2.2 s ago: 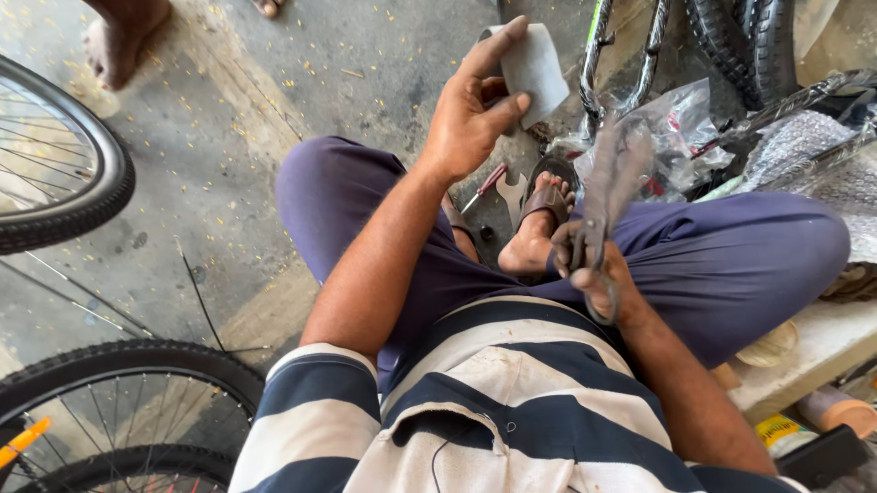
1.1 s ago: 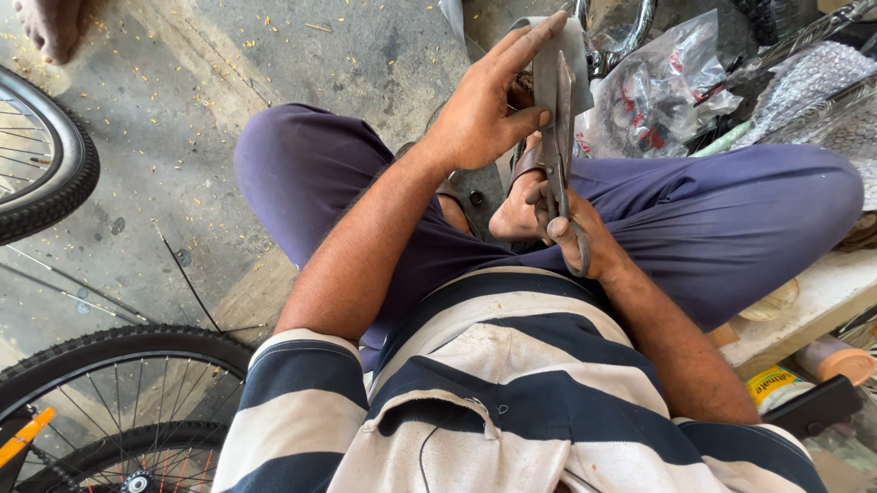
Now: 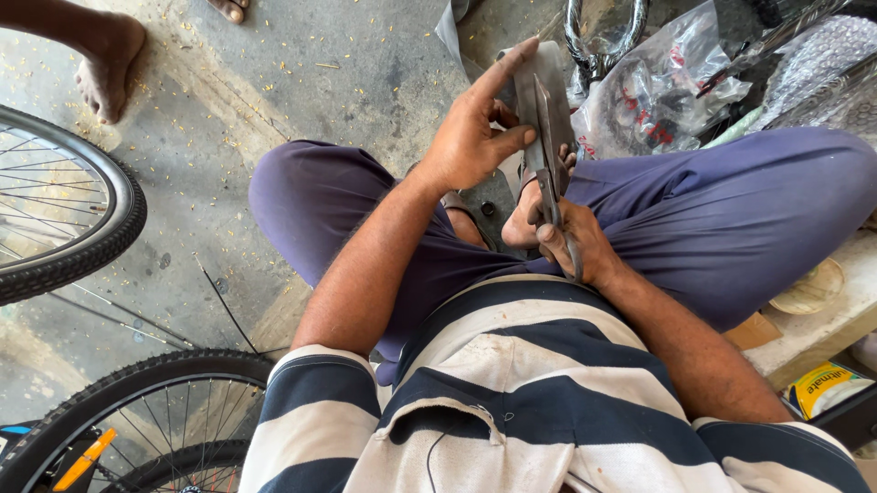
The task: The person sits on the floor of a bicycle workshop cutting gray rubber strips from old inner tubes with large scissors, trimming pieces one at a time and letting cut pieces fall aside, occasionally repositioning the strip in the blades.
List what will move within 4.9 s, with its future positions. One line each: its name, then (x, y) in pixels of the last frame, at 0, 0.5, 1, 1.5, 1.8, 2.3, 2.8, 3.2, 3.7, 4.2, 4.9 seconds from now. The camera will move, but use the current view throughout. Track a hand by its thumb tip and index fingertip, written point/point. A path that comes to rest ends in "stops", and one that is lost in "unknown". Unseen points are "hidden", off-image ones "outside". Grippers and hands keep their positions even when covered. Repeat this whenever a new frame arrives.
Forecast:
left hand: (525, 138)/(526, 42) (529, 143)/(536, 47) (523, 128)/(526, 50) (530, 132)/(527, 48) (522, 130)/(529, 46) (516, 109)/(523, 47) (523, 145)/(526, 56) (524, 142)/(531, 58) (517, 107)/(524, 47) (528, 135)/(530, 51) (520, 131)/(532, 52)
right hand: (540, 231)/(535, 229) (541, 232)/(525, 215) (537, 236)/(525, 226) (533, 227)/(530, 225) (534, 225)/(520, 214) (530, 231)/(526, 223) (533, 231)/(525, 222) (535, 229)/(523, 211) (530, 227)/(534, 223) stops

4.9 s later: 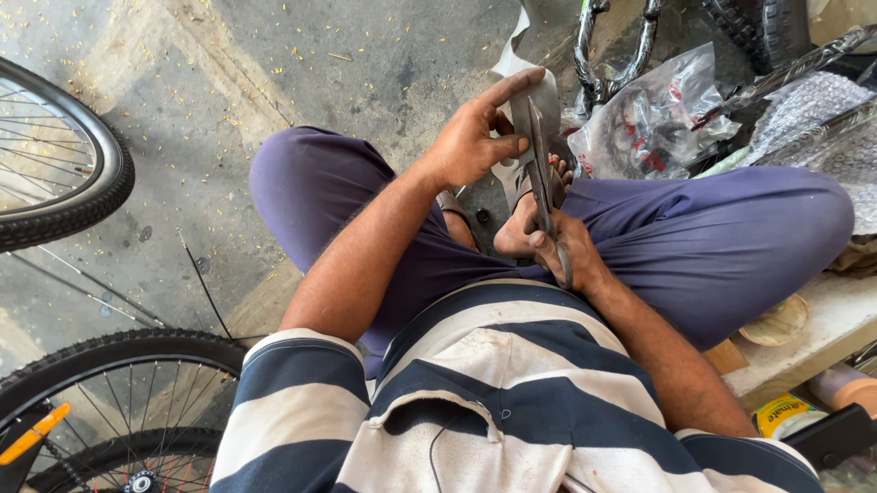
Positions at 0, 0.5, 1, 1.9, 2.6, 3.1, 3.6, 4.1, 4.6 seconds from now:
large metal scissors: (543, 193) (535, 191) (532, 194) (534, 193) (529, 195) stops
gray rubber inner tube strip: (539, 101) (530, 103) (520, 94) (529, 105) (526, 108) (525, 102) (513, 99) (516, 102) (516, 106)
left hand: (520, 146)/(537, 71) (518, 151)/(530, 72) (513, 130)/(521, 59) (514, 155)/(523, 79) (507, 158)/(520, 84) (511, 146)/(516, 75) (506, 120)/(509, 69) (505, 151)/(513, 77) (507, 158)/(513, 77)
right hand: (533, 236)/(532, 238) (530, 234)/(517, 226) (527, 236)/(518, 232) (529, 235)/(516, 231) (522, 236)/(515, 234) (521, 235)/(511, 228) (517, 243)/(518, 243) (523, 238)/(518, 241) (520, 238)/(507, 230)

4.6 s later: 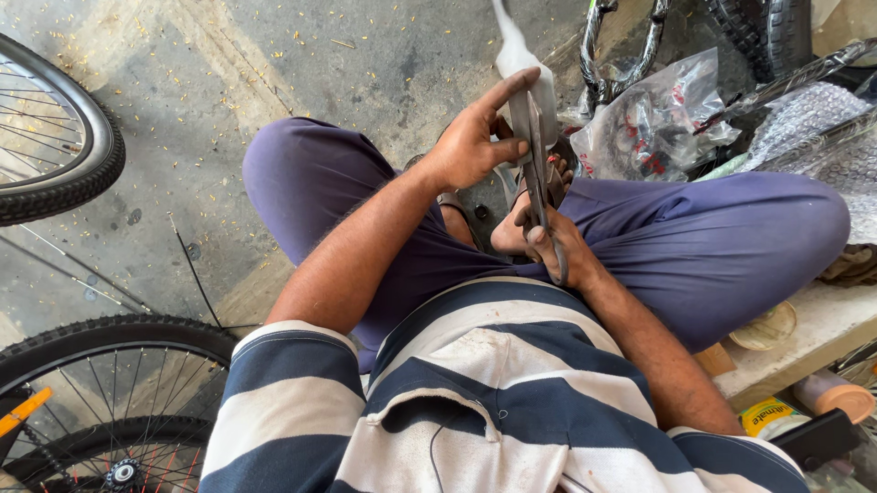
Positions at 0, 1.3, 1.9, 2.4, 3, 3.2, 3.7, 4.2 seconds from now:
gray rubber inner tube strip: (537, 99) (538, 96) (531, 90) (522, 87) (515, 89) (518, 96) stops
left hand: (524, 151)/(536, 70) (522, 145)/(533, 75) (521, 132)/(530, 65) (516, 106)/(525, 63) (512, 116)/(517, 67) (508, 130)/(519, 73) (515, 115)/(522, 71) (508, 144)/(519, 71)

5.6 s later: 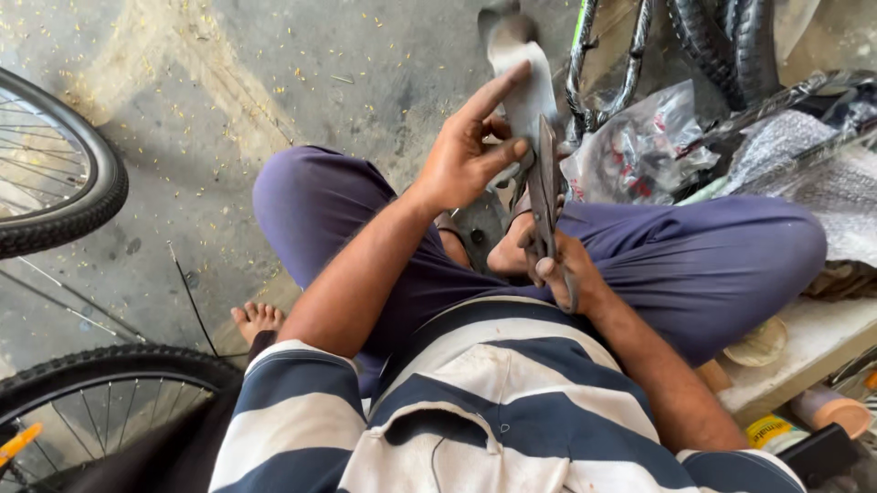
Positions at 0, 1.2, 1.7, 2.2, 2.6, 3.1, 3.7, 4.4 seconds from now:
large metal scissors: (547, 214) (534, 205) (526, 209) (530, 209) (529, 211) (528, 214) (540, 214) (528, 219)
gray rubber inner tube strip: (530, 101) (522, 120) (511, 119) (519, 130) (519, 132) (519, 135) (518, 119) (514, 133)
left hand: (529, 148)/(523, 63) (514, 168)/(525, 98) (508, 137)/(513, 93) (511, 171)/(514, 101) (510, 166)/(515, 103) (507, 171)/(515, 111) (518, 172)/(513, 86) (512, 176)/(506, 100)
right hand: (542, 262)/(522, 245) (529, 247)/(515, 239) (517, 250)/(516, 251) (523, 246)/(514, 249) (521, 249)/(510, 243) (521, 250)/(516, 255) (537, 263)/(514, 245) (521, 262)/(518, 262)

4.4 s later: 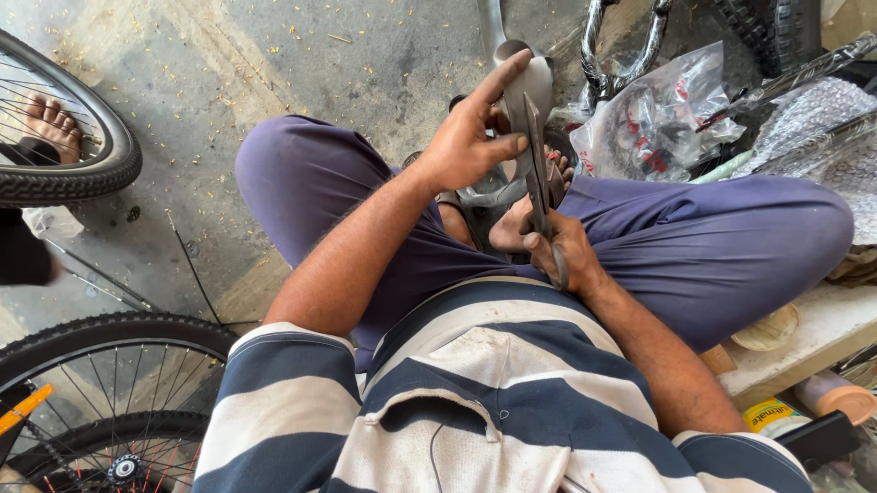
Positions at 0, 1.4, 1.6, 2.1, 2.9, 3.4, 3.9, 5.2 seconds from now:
large metal scissors: (539, 192) (566, 144) (569, 134) (572, 133) (567, 136) (565, 133) (558, 144) (562, 138)
gray rubber inner tube strip: (529, 93) outside (556, 3) (565, 25) (561, 34) stops
left hand: (525, 143)/(523, 53) (547, 62)/outside (547, 60)/outside (553, 88)/outside (546, 90)/outside (546, 83)/outside (542, 58)/(545, 2) (545, 86)/(554, 0)
right hand: (529, 238)/(525, 238) (565, 197)/(533, 192) (568, 181)/(547, 179) (570, 177)/(542, 182) (561, 177)/(546, 184) (558, 179)/(543, 175) (548, 184)/(547, 191) (557, 174)/(544, 187)

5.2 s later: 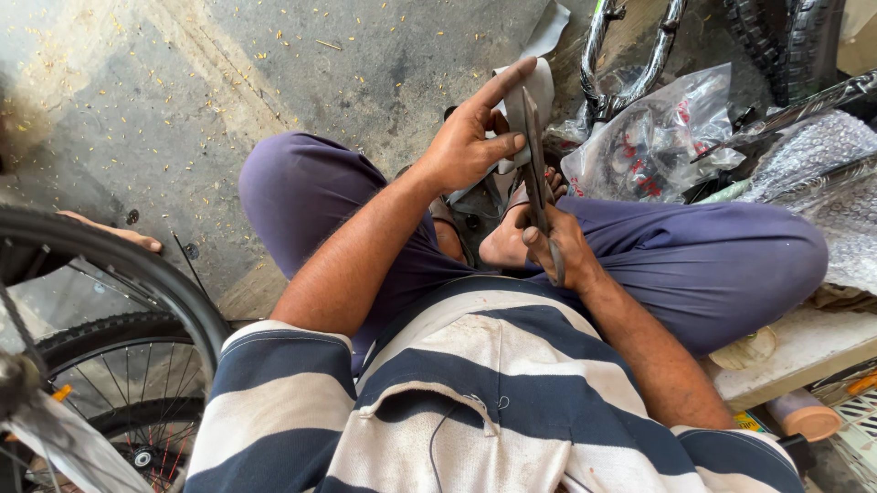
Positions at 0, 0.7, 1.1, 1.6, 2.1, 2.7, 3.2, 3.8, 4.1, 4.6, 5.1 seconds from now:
large metal scissors: (537, 189) (539, 180) (536, 185) (543, 176) (549, 170) (556, 173) (553, 174) (557, 160) (554, 165) (539, 177) (524, 183)
gray rubber inner tube strip: (532, 97) (531, 88) (523, 84) (539, 81) (545, 77) (550, 82) (542, 75) (546, 60) (543, 65) (531, 83) (518, 87)
left hand: (520, 144)/(529, 64) (519, 139)/(528, 57) (513, 107)/(522, 56) (525, 133)/(533, 59) (529, 123)/(539, 47) (535, 122)/(550, 51) (535, 103)/(543, 51) (538, 102)/(551, 40) (531, 93)/(547, 48) (516, 134)/(527, 58) (502, 115)/(513, 56)
right hand: (527, 231)/(521, 228) (535, 222)/(517, 220) (528, 228)/(528, 225) (535, 218)/(530, 222) (543, 211)/(528, 204) (545, 219)/(533, 215) (540, 220)/(541, 223) (532, 175)/(533, 159) (558, 161)/(550, 156) (526, 219)/(516, 205) (509, 227)/(513, 216)

